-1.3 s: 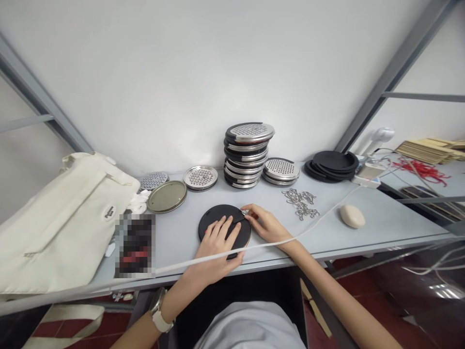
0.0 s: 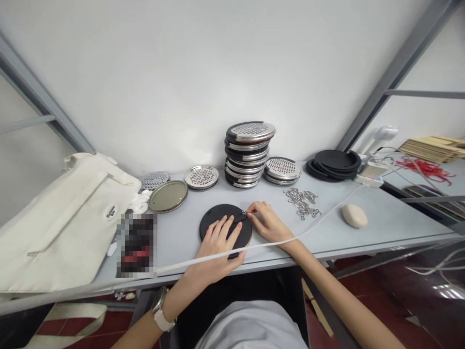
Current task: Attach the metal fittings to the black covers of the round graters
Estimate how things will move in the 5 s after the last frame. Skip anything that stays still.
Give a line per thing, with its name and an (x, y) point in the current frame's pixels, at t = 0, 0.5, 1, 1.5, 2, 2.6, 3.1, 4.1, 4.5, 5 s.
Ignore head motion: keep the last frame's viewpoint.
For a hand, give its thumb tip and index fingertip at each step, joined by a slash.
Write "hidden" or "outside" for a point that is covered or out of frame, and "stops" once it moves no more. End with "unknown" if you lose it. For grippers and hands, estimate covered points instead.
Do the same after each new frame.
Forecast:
right hand: (251, 214)/(249, 218) (251, 212)/(249, 217) (249, 213)/(243, 211) (249, 215)/(242, 212) stops

